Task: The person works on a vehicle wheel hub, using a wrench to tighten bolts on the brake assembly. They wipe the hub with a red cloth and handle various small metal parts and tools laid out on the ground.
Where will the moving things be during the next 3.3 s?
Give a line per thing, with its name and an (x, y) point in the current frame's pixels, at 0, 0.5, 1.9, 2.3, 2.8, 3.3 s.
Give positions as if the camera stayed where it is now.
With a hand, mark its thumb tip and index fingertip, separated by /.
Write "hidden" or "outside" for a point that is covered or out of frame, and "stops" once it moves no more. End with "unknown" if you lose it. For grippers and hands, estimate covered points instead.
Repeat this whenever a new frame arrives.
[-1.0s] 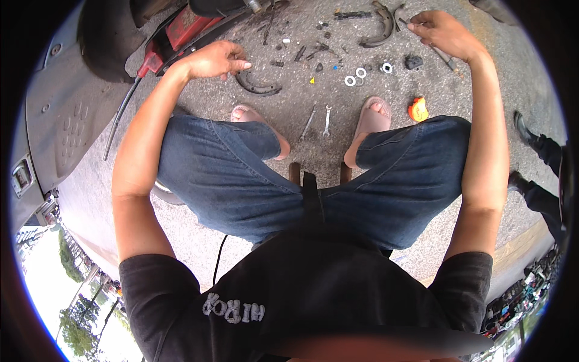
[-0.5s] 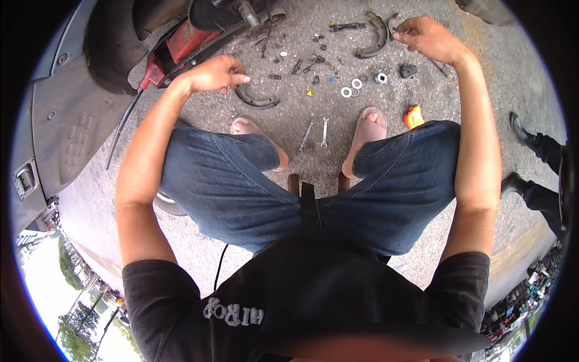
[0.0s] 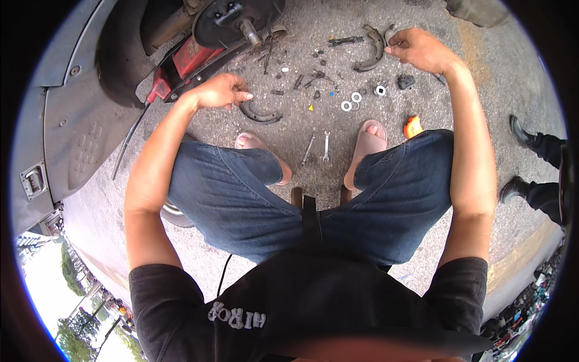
left hand: (253, 97)/(246, 98) (253, 97)/(245, 99) (251, 99)/(244, 100) (252, 98)/(244, 99) (252, 98)/(243, 100) (267, 95)/(259, 92)
right hand: (387, 50)/(395, 45) (386, 49)/(393, 44) (386, 50)/(391, 46) (385, 51)/(392, 47) (384, 53)/(391, 49) (462, 63)/(468, 58)

